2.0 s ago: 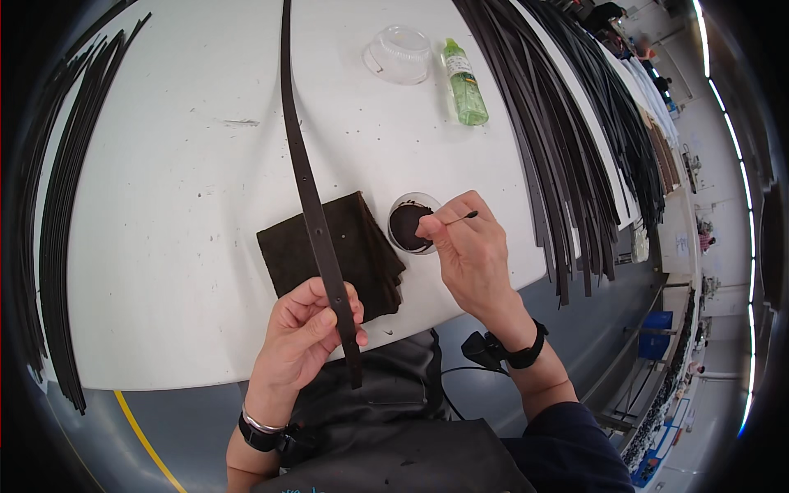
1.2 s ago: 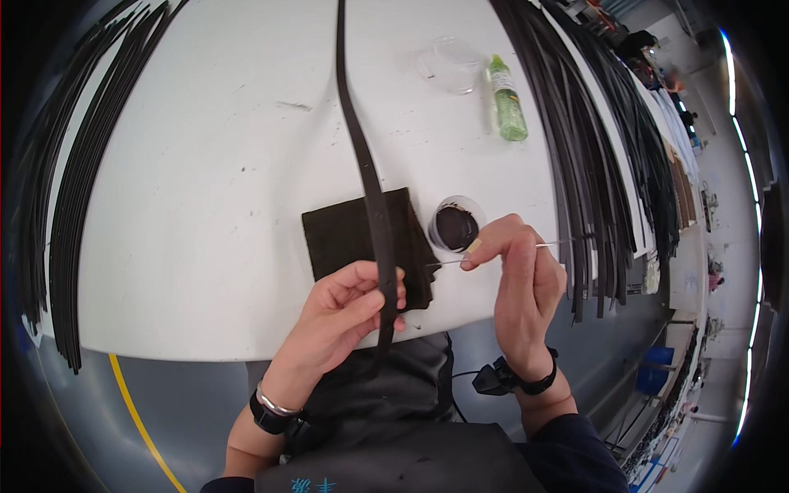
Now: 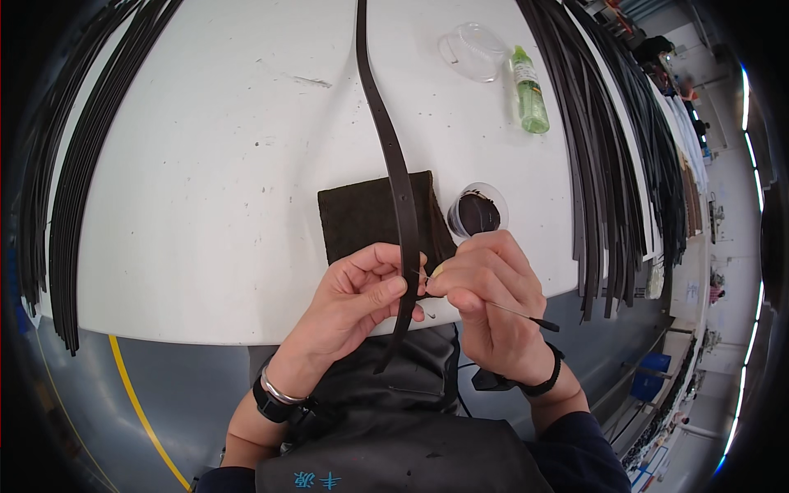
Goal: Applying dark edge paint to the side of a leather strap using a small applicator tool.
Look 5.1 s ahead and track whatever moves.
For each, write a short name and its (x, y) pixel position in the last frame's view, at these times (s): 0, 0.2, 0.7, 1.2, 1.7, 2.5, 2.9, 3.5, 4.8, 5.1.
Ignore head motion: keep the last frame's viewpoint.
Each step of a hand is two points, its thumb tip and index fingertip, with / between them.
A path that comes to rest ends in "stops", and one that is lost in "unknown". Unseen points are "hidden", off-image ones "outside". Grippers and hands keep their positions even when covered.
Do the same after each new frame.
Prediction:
dark leather strap with holes: (396, 168) (398, 168) (396, 168) (398, 168) (397, 167) (394, 166) (412, 165) (387, 145) (398, 164) (400, 166)
thin metal applicator with black tip: (486, 302) (490, 296) (486, 297) (486, 307) (485, 304) (494, 255) (487, 183) (525, 214) (521, 272) (501, 289)
left hand: (400, 279)/(417, 260) (400, 279)/(418, 260) (400, 280)/(416, 261) (398, 280)/(417, 261) (397, 279)/(417, 262) (390, 276)/(410, 259) (397, 283)/(418, 261) (388, 285)/(402, 268) (400, 279)/(418, 260) (400, 282)/(417, 263)
right hand: (435, 287)/(446, 282) (439, 285)/(447, 281) (436, 289)/(446, 282) (435, 291)/(443, 286) (437, 291)/(448, 286) (465, 236)/(464, 229) (442, 178)/(459, 177) (509, 202)/(505, 221) (519, 255)/(489, 270) (475, 279)/(457, 280)

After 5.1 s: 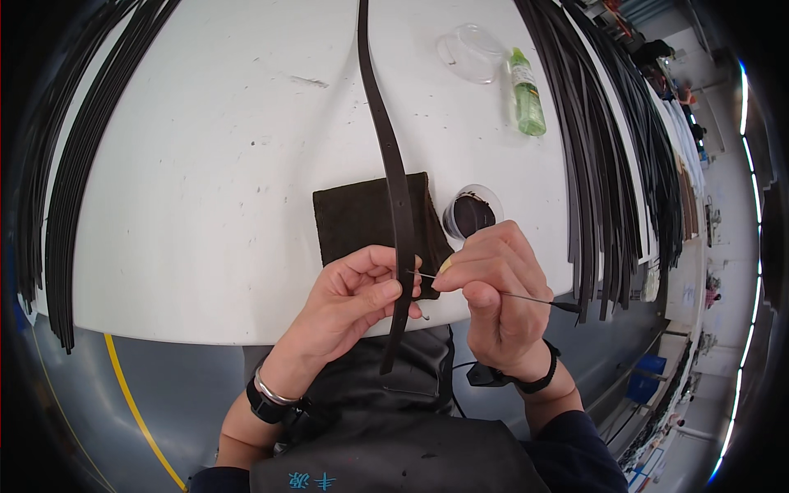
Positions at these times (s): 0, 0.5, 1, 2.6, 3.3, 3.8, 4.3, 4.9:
dark leather strap with holes: (393, 168) (395, 168) (393, 168) (395, 170) (388, 169) (392, 161) (382, 145) (386, 131)
thin metal applicator with black tip: (493, 291) (487, 289) (482, 294) (482, 300) (473, 248) (515, 194) (508, 218) (501, 202)
left hand: (393, 283)/(410, 264) (394, 284)/(412, 265) (395, 283)/(412, 264) (396, 284)/(413, 264) (390, 280)/(407, 261) (391, 283)/(410, 259) (385, 288)/(401, 265) (373, 272)/(383, 258)
right hand: (467, 281)/(449, 281) (445, 277)/(440, 279) (430, 280)/(439, 279) (432, 288)/(444, 284) (442, 241)/(453, 237) (487, 182)/(483, 169) (488, 208)/(490, 224) (481, 199)/(489, 215)

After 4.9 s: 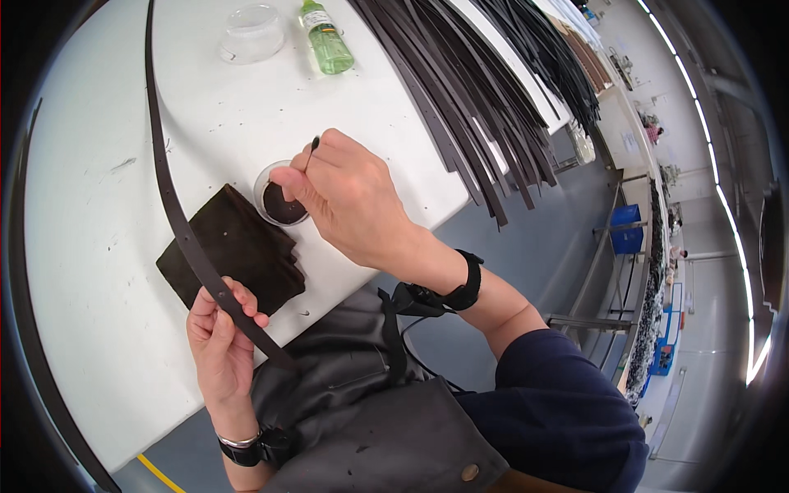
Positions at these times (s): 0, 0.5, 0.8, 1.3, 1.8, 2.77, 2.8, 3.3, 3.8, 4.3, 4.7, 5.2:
dark leather strap with holes: (164, 182) (167, 181) (159, 184) (158, 184) (164, 202) (163, 214) (163, 214) (164, 212) (167, 211) (168, 209) (168, 207) (154, 212)
thin metal applicator with black tip: (306, 166) (326, 148) (315, 137) (346, 158) (347, 189) (297, 295) (296, 298) (298, 299) (295, 287) (293, 287) (301, 285) (310, 225)
left hand: (220, 309)/(231, 287) (222, 307)/(231, 286) (215, 308)/(223, 280) (240, 311)/(245, 284) (246, 303)/(250, 273) stops
right hand: (279, 179)/(303, 187) (294, 153)/(309, 178) (285, 147)/(298, 175) (334, 135)/(328, 176) (347, 150)/(319, 201) (253, 303)/(255, 295) (251, 305)/(253, 297) (256, 304)/(255, 299) (255, 301)/(255, 291) (255, 297)/(255, 291) (259, 298)/(256, 293) (325, 229)/(292, 225)

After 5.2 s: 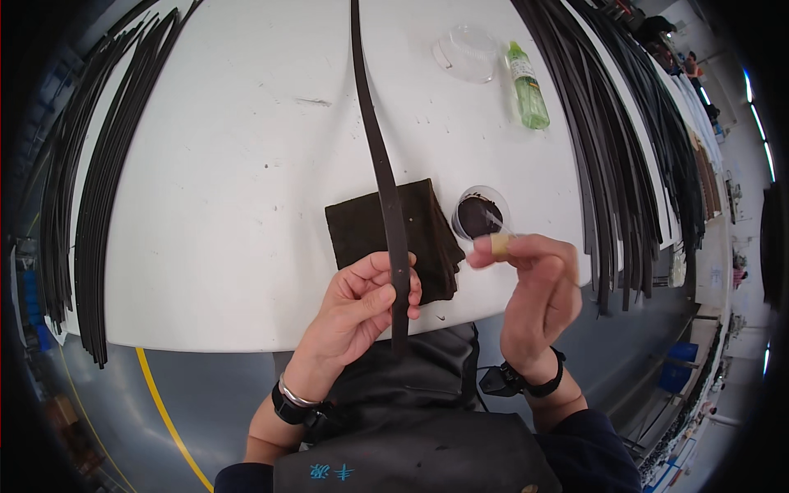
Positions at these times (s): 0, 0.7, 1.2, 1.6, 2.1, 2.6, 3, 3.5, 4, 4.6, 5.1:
dark leather strap with holes: (382, 166) (331, 159) (319, 121) (288, 148) (184, 161) (143, 176) (133, 178) (115, 198) (115, 198) hidden hidden
thin metal applicator with black tip: (524, 253) (459, 287) (427, 242) (352, 102) (272, 76) (220, 64) (192, 60) (139, 104) (154, 323) (210, 358) (215, 288)
left hand: (392, 289)/(410, 259) (340, 317)/(299, 297) (307, 346)/(264, 334) (262, 418)/(214, 401) (166, 368)/(154, 364) (124, 331)/(114, 327) (117, 334)/(107, 329) (121, 318)/(104, 309) (308, 431)/(310, 403) (432, 378)/(414, 370) (434, 425)/(457, 427)
right hand: (534, 261)/(509, 245) (445, 277)/(414, 271) (389, 249)/(376, 219) (311, 91)/(343, 95) (245, 26)/(250, 29) (197, 54)/(209, 47) (180, 66)/(190, 62) (138, 103)/(139, 100) (177, 307)/(183, 328) (237, 353)/(247, 370) (247, 303)/(257, 314)

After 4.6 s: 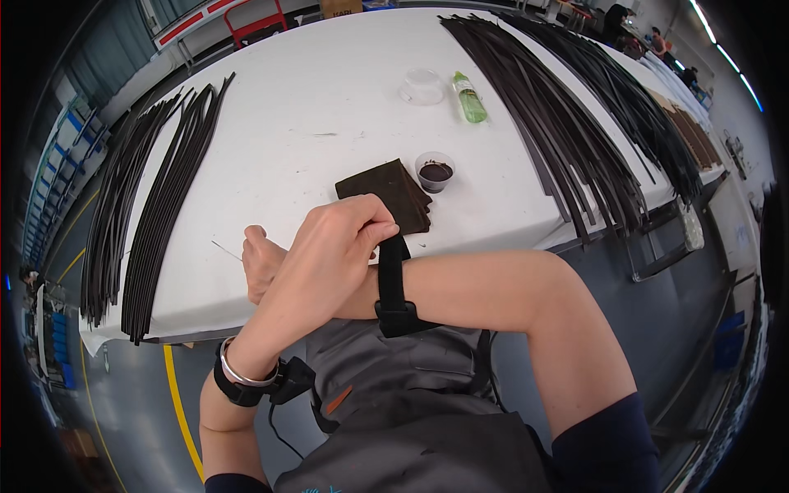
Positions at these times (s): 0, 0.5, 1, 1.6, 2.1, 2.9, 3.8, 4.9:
thin metal applicator with black tip: (247, 263) (261, 216) (256, 222) (263, 169) (329, 127) (476, 210) (541, 161) (507, 153)
left hand: (388, 227)/(378, 228) (388, 248)/(399, 235) (410, 205)/(404, 211) (417, 252)/(433, 234) (335, 273)/(332, 239) (404, 230)/(403, 220) (400, 223)/(407, 201) (532, 283)/(555, 247)
right hand: (267, 269)/(272, 270) (280, 234)/(286, 235) (265, 231)/(275, 240) (289, 191)/(290, 191) (310, 141)/(312, 140) (479, 199)/(458, 210) (527, 150)/(531, 157) (501, 153)/(503, 162)

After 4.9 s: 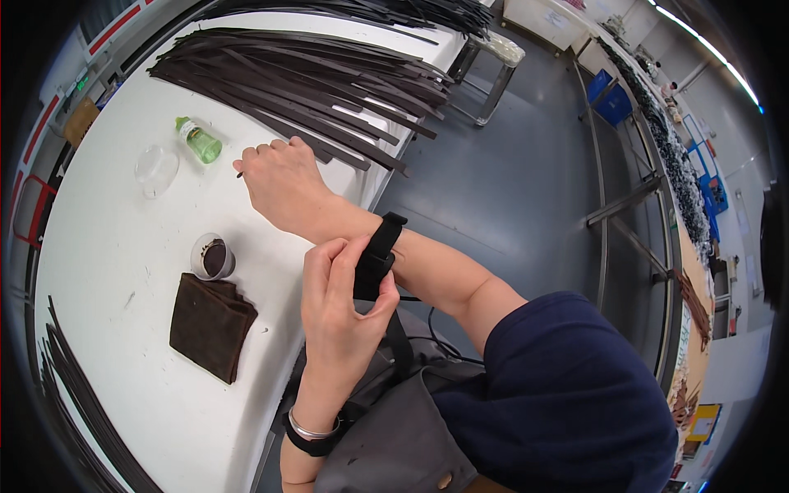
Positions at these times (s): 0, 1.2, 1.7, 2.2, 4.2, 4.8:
thin metal applicator with black tip: (255, 165) (312, 114) (307, 107) (234, 149) (226, 320) (236, 347)
dark leather strap with holes: hidden (254, 116) (252, 109) (211, 144) (165, 317) (167, 315)
left hand: (379, 278)/(366, 235) (279, 344)/(272, 327) (275, 325)/(267, 303) (314, 336)/(326, 325) (234, 363)/(210, 350) (236, 362)/(213, 349)
right hand: (250, 171)/(260, 176) (299, 140)/(315, 131) (293, 118)/(305, 118) (216, 127)/(207, 152) (223, 331)/(220, 339) (227, 355)/(216, 350)

